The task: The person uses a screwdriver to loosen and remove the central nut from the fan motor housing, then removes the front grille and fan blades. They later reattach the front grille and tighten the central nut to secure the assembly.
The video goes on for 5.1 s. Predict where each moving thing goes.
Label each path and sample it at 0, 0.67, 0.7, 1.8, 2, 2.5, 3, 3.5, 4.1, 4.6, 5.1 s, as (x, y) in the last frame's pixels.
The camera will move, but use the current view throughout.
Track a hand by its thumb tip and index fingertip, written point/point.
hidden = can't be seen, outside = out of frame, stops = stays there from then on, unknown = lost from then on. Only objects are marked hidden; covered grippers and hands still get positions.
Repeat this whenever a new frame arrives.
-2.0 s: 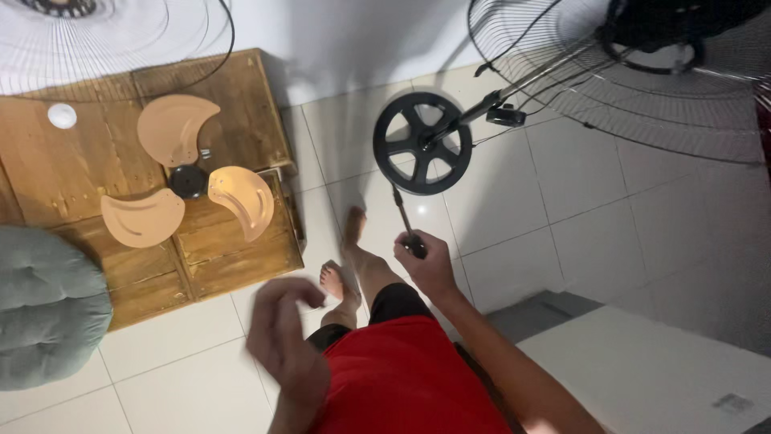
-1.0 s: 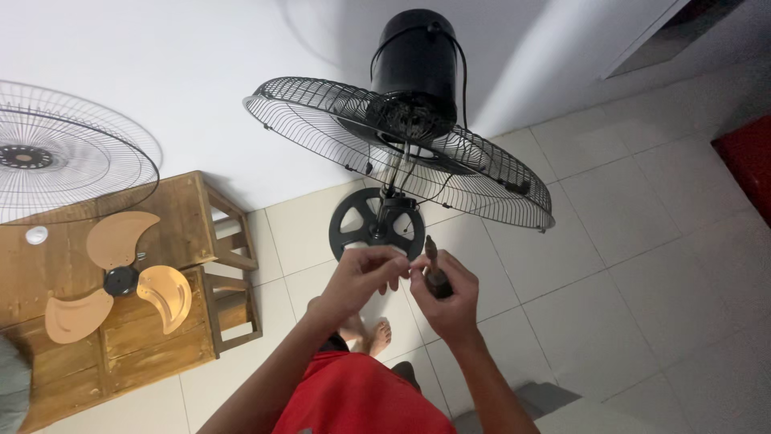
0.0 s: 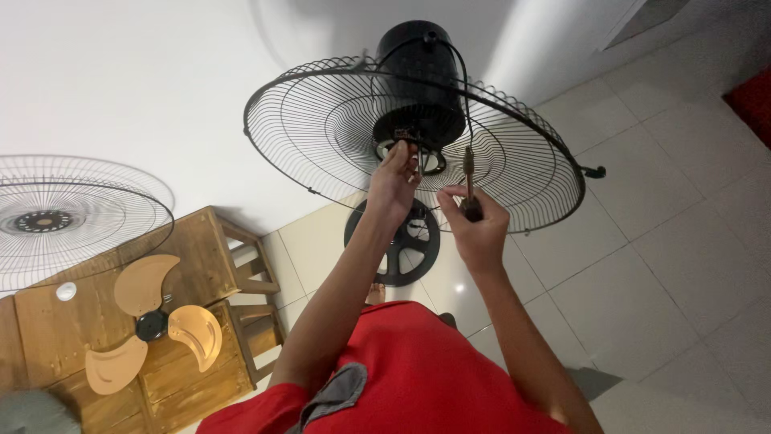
black-handled screwdriver: (470, 189) (487, 121) (486, 120) (516, 128) (533, 127) (500, 197) (524, 187) (544, 145) (529, 131) (533, 130) (490, 161)
black wire rear fan grille: (414, 147) (424, 139) (424, 138) (415, 137) (421, 135) (414, 138) (421, 134) (432, 140) (434, 141) (426, 144) (429, 134)
small silver screw: hidden hidden hidden hidden hidden (482, 219) (489, 207) hidden hidden hidden (452, 173)
left hand: (401, 142)/(410, 145) (397, 136)/(413, 135) (395, 135)/(413, 133) (397, 136)/(407, 135) (396, 135)/(413, 132) (370, 124)/(405, 135) (371, 127)/(402, 131) (406, 141)/(423, 136) (422, 140)/(439, 138) (422, 143)/(437, 138) (410, 135)/(441, 130)
right hand: (441, 198)/(445, 192) (462, 125)/(465, 123) (462, 123)/(465, 121) (499, 162)/(509, 164) (543, 157)/(556, 165) (486, 225)/(490, 221) (495, 214)/(497, 208) (502, 167)/(505, 162) (493, 148)/(497, 142) (493, 152)/(496, 144) (461, 169)/(463, 166)

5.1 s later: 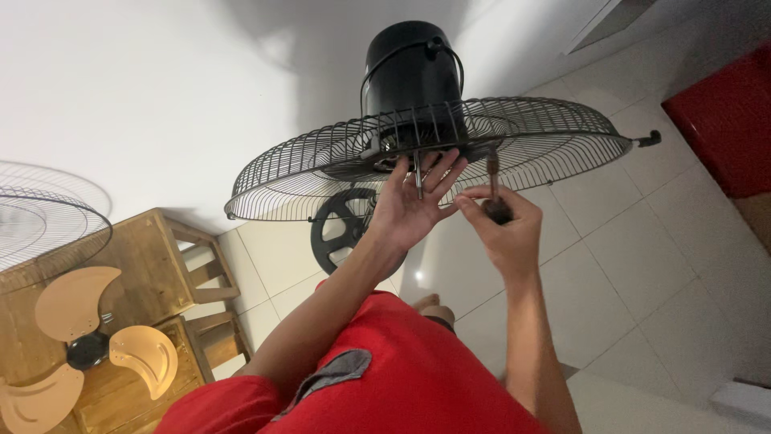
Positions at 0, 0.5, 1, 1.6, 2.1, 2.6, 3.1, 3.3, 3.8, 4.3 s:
black-handled screwdriver: (495, 193) (475, 170) (499, 150) (504, 151) (508, 173) (505, 180) (497, 177) (495, 180) (501, 172) (481, 164)
black wire rear fan grille: (424, 154) (425, 153) (420, 159) (440, 157) (434, 156) (433, 150) (438, 151) (438, 156) (441, 145) (449, 142)
small silver screw: (453, 203) (447, 159) hidden hidden (481, 164) (473, 166) (463, 168) (466, 164) (468, 160) (452, 154)
left hand: (403, 154)/(438, 151) (408, 156)/(443, 159) (408, 157)/(431, 162) (396, 169)/(417, 152) (414, 173)/(419, 147) (414, 173)/(415, 147) (412, 172)/(416, 148) (413, 168)/(426, 153) (418, 157)/(427, 144) (417, 164)/(423, 142)
right hand: (463, 200)/(465, 195) (448, 173)/(452, 165) (467, 154)/(470, 149) (476, 153)/(479, 150) (480, 176)/(482, 173) (476, 183)/(477, 177) (466, 180)/(468, 174) (463, 178)/(468, 170) (466, 172)/(471, 167) (454, 169)/(457, 158)

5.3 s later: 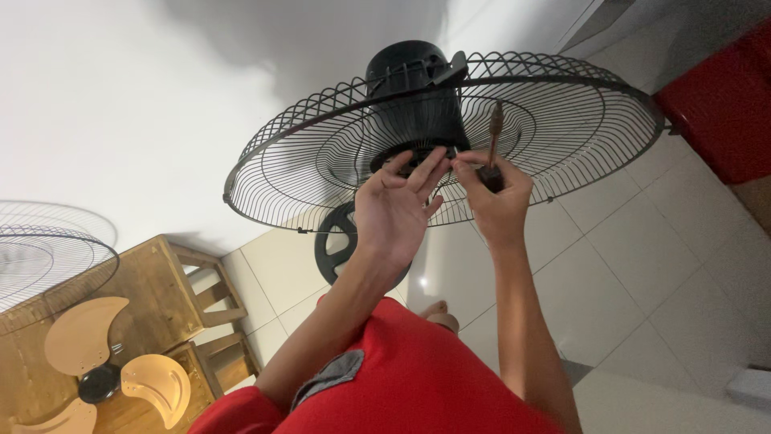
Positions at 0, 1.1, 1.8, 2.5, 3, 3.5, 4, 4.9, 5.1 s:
black-handled screwdriver: (493, 154) (511, 149) (528, 148) (520, 147) (508, 151) (480, 154) (476, 153) (461, 144) (467, 145)
left hand: (400, 181)/(413, 149) (418, 198)/(421, 153) (421, 198)/(424, 153) (417, 197)/(419, 150) (410, 194)/(406, 145) (409, 189)/(404, 144) (409, 186)/(400, 147) (412, 188)/(406, 150) (416, 192)/(406, 150)
right hand: (459, 165)/(458, 159) (471, 160)/(472, 154) (488, 157)/(487, 153) (476, 155)/(477, 149) (469, 158)/(469, 151) (454, 164)/(454, 157) (450, 164)/(452, 156) stops

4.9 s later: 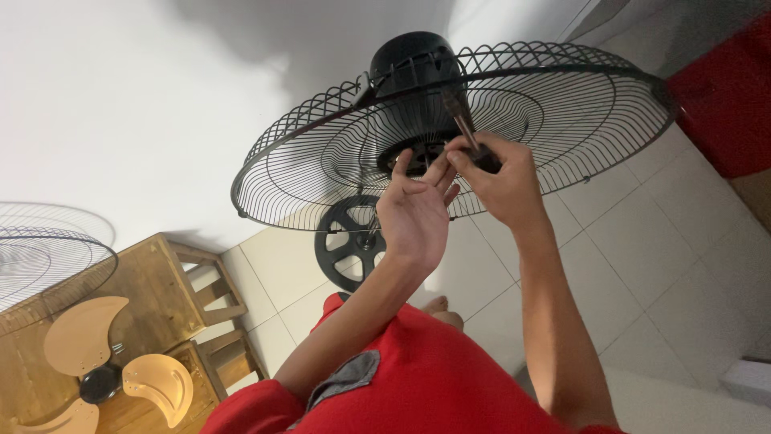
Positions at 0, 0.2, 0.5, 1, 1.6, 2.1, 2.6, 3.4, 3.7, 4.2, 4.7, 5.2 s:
black-handled screwdriver: (470, 137) (476, 139) (462, 158) (451, 164) (440, 159) (445, 158) (450, 160) (463, 159) (478, 165) (491, 171) (495, 216) (499, 218)
black wire rear fan grille: (446, 137) (448, 138) (450, 143) (450, 143) (442, 136) (452, 140) (462, 139) (467, 141) (476, 147) (492, 155) (487, 153) (494, 151)
left hand: (419, 182)/(413, 143) (423, 186)/(412, 143) (423, 187)/(414, 146) (427, 189)/(418, 148) (426, 191)/(414, 148) (427, 191)/(422, 149) (434, 193)/(427, 150) (428, 173)/(438, 152) (444, 167)/(459, 161) (462, 163)/(476, 164) (461, 165)/(477, 157) (463, 155)/(475, 156)
right hand: (451, 155)/(451, 149) (456, 158)/(454, 152) (454, 165)/(454, 152) (461, 171)/(454, 151) (457, 172)/(452, 148) (459, 168)/(457, 144) (467, 169)/(462, 147) (462, 164)/(467, 148) (467, 162)/(475, 152) (480, 166)/(491, 159) (492, 232)/(499, 203) (498, 238)/(500, 211)

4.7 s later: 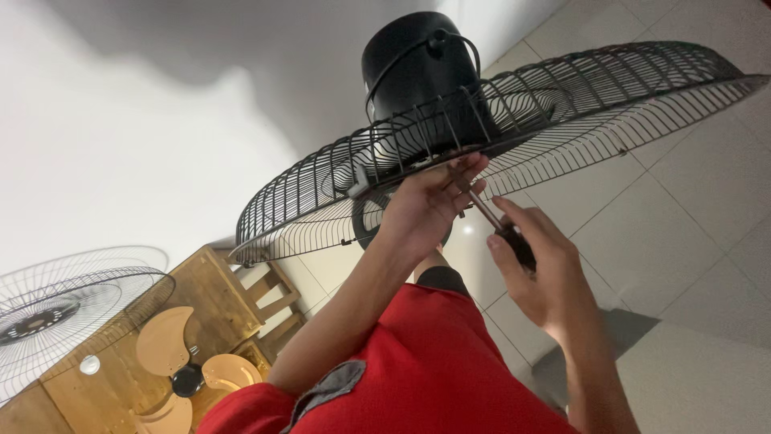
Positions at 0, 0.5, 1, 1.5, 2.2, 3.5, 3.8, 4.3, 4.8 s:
black-handled screwdriver: (494, 219) (497, 224) (493, 225) (494, 225) (493, 223) (497, 219) (495, 219) (485, 222) (484, 237)
left hand: (448, 167)/(465, 154) (447, 157)/(461, 155) (450, 154)/(462, 155) (451, 153)/(463, 153) (451, 150)/(464, 151) (451, 151)/(463, 152) (451, 150)/(464, 150) (453, 154)/(470, 147) (431, 167)/(449, 154)
right hand: (491, 240)/(498, 203) (497, 249)/(498, 215) (492, 251)/(495, 219) (492, 251)/(497, 218) (487, 247)/(493, 213) (494, 248)/(500, 218) (494, 248)/(501, 216) (478, 245)/(483, 213) (507, 234)/(472, 222)

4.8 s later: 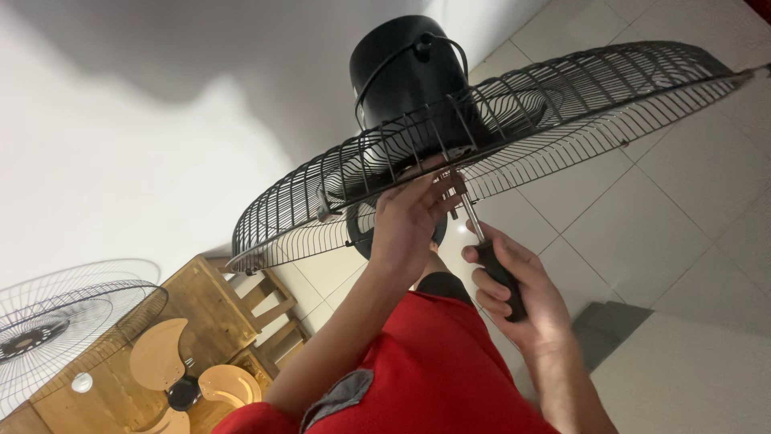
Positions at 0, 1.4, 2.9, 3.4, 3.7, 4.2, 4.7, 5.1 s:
black-handled screwdriver: (482, 241) (475, 239) (472, 238) (471, 237) (471, 232) (469, 231) (470, 229) (468, 224)
black wire rear fan grille: (470, 151) (460, 151) (460, 145) (453, 145) (454, 141) (449, 141) (448, 141) (446, 135)
small silver screw: hidden (445, 156) (435, 154) (435, 153) (436, 151) (433, 148) stops
left hand: (425, 173)/(443, 159) (406, 194)/(425, 159) (416, 209)/(428, 151) (411, 197)/(431, 149) (412, 198)/(429, 150) (412, 198)/(428, 149) (409, 197)/(424, 151) (409, 193)/(425, 144)
right hand: (505, 238)/(469, 227) (482, 247)/(461, 242) (479, 246)/(457, 239) (478, 242)/(455, 237) (482, 238)/(462, 234) (479, 234)/(469, 238) (482, 238)/(471, 237) (485, 227)/(475, 241)

